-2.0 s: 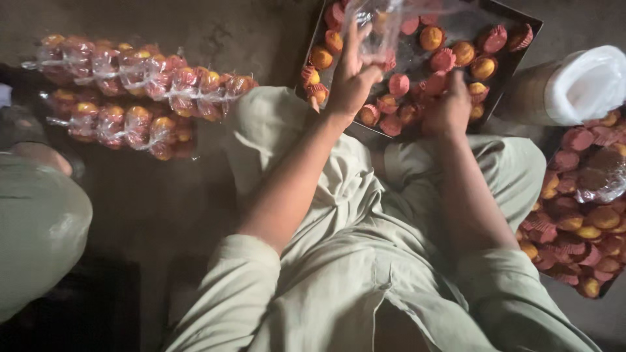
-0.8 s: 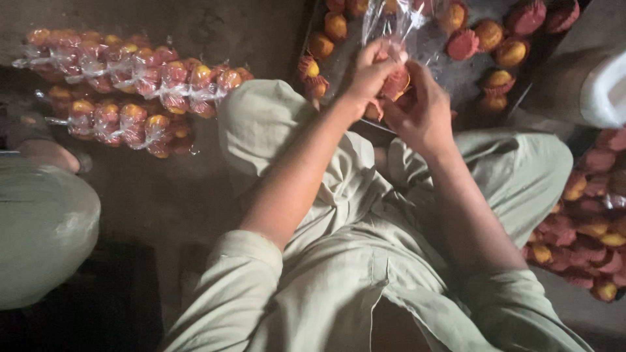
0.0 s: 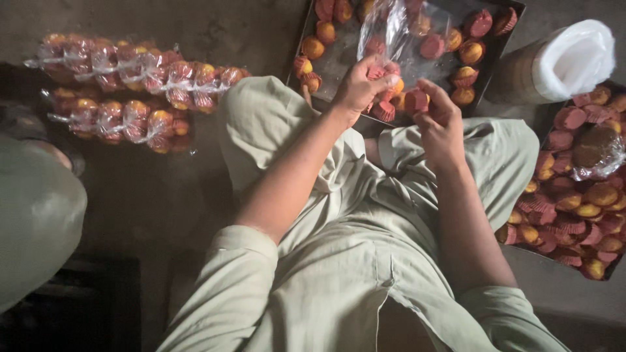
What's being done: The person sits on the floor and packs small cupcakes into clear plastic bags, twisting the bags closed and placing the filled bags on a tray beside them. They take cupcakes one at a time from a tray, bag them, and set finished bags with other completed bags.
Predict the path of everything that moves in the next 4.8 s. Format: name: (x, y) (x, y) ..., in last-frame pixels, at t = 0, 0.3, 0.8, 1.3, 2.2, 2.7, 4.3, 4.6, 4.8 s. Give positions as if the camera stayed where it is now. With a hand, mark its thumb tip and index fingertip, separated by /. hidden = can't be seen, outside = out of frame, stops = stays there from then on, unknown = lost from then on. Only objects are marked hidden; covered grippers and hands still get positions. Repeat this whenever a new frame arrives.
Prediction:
clear plastic bag: (391, 31) (391, 41) (388, 46) (386, 44) (404, 140) (411, 130) (343, 29) (350, 32) (347, 26)
cupcake in red liner: (389, 84) (393, 93) (402, 96) (407, 89) hidden hidden hidden hidden hidden
cupcake in red liner: (417, 102) (423, 92) (425, 88) (431, 78) (416, 124) hidden hidden hidden hidden
left hand: (397, 78)/(396, 70) (398, 84)/(397, 75) (396, 84)/(399, 71) (393, 83)/(401, 73) (399, 130)/(426, 116) (411, 115)/(434, 109) (316, 10)/(323, 24) (321, 13)/(324, 28) (321, 10)/(328, 24)
right hand: (414, 114)/(417, 83) (415, 102)/(432, 84) (394, 102)/(436, 78) (399, 99)/(442, 71) (406, 145)/(417, 116) (410, 94)/(420, 83) (381, 85)/(387, 60) (374, 96)/(378, 74) (374, 94)/(380, 71)

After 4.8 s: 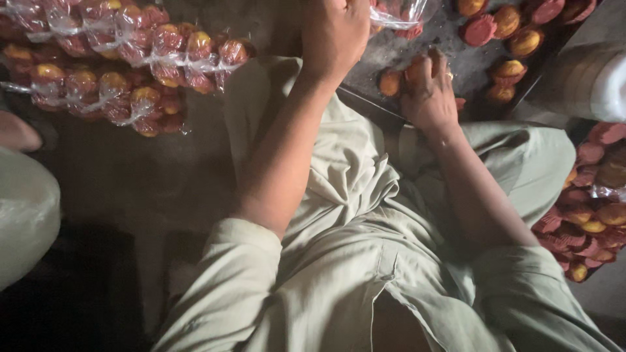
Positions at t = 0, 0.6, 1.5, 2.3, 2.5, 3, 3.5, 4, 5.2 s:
clear plastic bag: (396, 14) outside (442, 122) (472, 187) (476, 188) (477, 188) (492, 182) (497, 191) (495, 205)
stack of cupcakes in red liners: (418, 70) (416, 5) (453, 110) hidden hidden hidden hidden hidden hidden
left hand: outside/(370, 6) outside (430, 113)/(468, 91) (546, 262)/(547, 259) (543, 268)/(547, 264) (540, 269)/(544, 268) (538, 261)/(549, 254) (485, 198)/(504, 187) (537, 277)/(543, 277)
right hand: (405, 85)/(418, 60) (404, 34)/outside (433, 141)/(441, 112) (472, 206)/(509, 187) (465, 212)/(493, 193) (461, 214)/(481, 195) (471, 269)/(477, 247) (500, 211)/(518, 208) (480, 255)/(506, 242)

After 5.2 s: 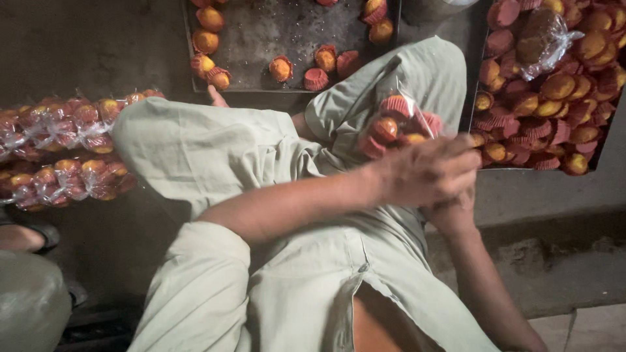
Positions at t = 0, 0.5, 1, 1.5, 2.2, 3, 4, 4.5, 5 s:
clear plastic bag: (399, 125) (401, 125) (302, 184) (356, 85) (414, 94) (339, 128) (105, 174) hidden hidden
left hand: (456, 173)/(460, 170) (400, 128)/(411, 108) (296, 193)/(295, 204) (344, 133)/(354, 129) (423, 139)/(445, 88) (346, 152)/(343, 148) (120, 157)/(74, 173) (110, 154)/(94, 149) (134, 112)/(120, 98)
right hand: (425, 182)/(437, 157) (426, 139)/(437, 132) (325, 192)/(323, 188) (364, 146)/(358, 116) (448, 108)/(458, 109) (363, 132)/(368, 111) (295, 154)/(291, 140) (336, 105)/(328, 90) outside

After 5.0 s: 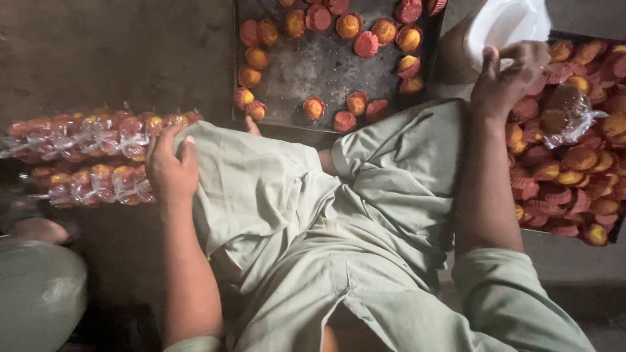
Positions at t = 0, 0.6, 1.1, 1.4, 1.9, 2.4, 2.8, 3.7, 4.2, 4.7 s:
clear plastic bag: hidden hidden (364, 138) (356, 106) (323, 123) (366, 121) (349, 123) (248, 53) (284, 47) (318, 60)
cupcake in red liner: (255, 110) (255, 110) (255, 110) (255, 110) (255, 110) (255, 110) (255, 110) (288, 108) (309, 106) (327, 118)
cupcake in red liner: (244, 98) (244, 98) (244, 98) (244, 98) (244, 98) (244, 98) (244, 98) hidden hidden (337, 120)
left hand: (190, 139)/(180, 125) (244, 142)/(233, 118) (318, 143)/(317, 137) (297, 102)/(299, 105) (328, 112)/(313, 111) (348, 141)/(348, 133) (336, 110)/(337, 95) (266, 88)/(254, 79) (307, 88)/(299, 76) (322, 101)/(332, 96)
right hand: (490, 50)/(506, 53) (469, 68)/(475, 64) (409, 124)/(407, 123) (420, 99)/(421, 107) (337, 140)/(337, 133) (378, 115)/(381, 101) (354, 144)/(339, 118) (330, 110)/(334, 104) (336, 106)/(333, 99) (347, 128)/(338, 110)

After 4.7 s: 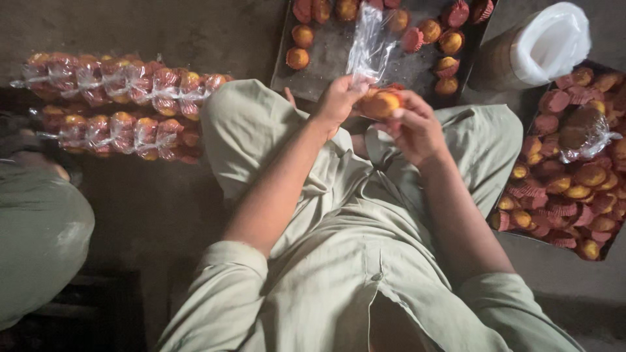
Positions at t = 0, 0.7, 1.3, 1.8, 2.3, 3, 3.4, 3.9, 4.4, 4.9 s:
clear plastic bag: (370, 44) (376, 47) (381, 44) (382, 37) (379, 39) (386, 121) (391, 113) (346, 52) (320, 6) outside
cupcake in red liner: (370, 102) (365, 97) (369, 89) (371, 89) (376, 98) hidden hidden hidden hidden hidden
cupcake in red liner: (385, 103) (381, 96) (385, 90) (387, 91) (393, 92) hidden hidden hidden hidden hidden
cupcake in red liner: (381, 108) (387, 121) (406, 82) (407, 80) (412, 85) (397, 93) hidden hidden hidden hidden
stack of cupcakes in red liners: hidden hidden hidden hidden hidden hidden hidden (410, 28) (388, 67) (397, 17)
left hand: (366, 85)/(374, 83) (375, 85)/(379, 81) (376, 87)/(378, 77) (382, 87)/(385, 74) (373, 75)/(387, 77) (380, 112)/(403, 93) (380, 101)/(407, 82) (330, 50)/(344, 30) (292, 14)/outside (245, 3)/outside
right hand: (394, 111)/(388, 93) (392, 99)/(383, 96) (410, 85)/(413, 72) (413, 86)/(418, 72) (384, 106)/(421, 75) (389, 122)/(390, 98) (378, 116)/(368, 105) (411, 36)/(407, 27) (386, 69)/(390, 59) (389, 33)/(408, 3)

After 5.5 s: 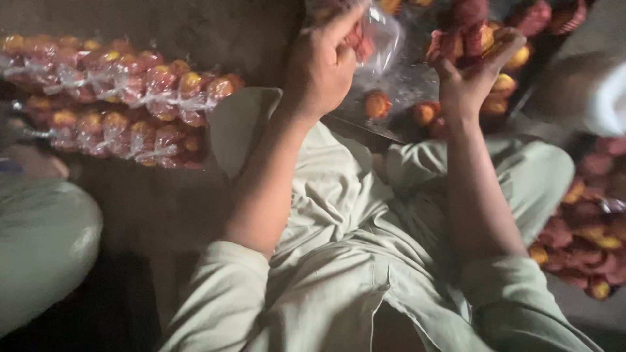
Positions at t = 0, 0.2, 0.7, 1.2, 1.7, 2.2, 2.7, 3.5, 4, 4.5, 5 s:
clear plastic bag: (367, 37) (404, 88) (433, 167) (488, 205) (471, 202) (488, 229) (393, 235) (472, 187) (488, 202) (475, 238) (151, 154)
stack of cupcakes in red liners: (465, 42) (482, 91) hidden hidden hidden hidden hidden hidden hidden hidden hidden
left hand: (341, 45)/(361, 14) (390, 83)/(415, 48) (449, 152)/(489, 137) (540, 286)/(557, 284) (531, 267)/(531, 269) (491, 231)/(503, 227) (373, 230)/(374, 216) (487, 236)/(498, 214) (477, 238)/(524, 212) (473, 246)/(491, 244) (113, 154)/(133, 149)
right hand: (444, 45)/(505, 22) (445, 113)/(509, 86) (440, 158)/(438, 145) (467, 240)/(473, 223) (480, 271)/(493, 250) (500, 245)/(515, 247) (416, 251)/(412, 242) (476, 231)/(510, 217) (497, 239)/(499, 232) (491, 266)/(487, 251) (403, 194)/(402, 172)

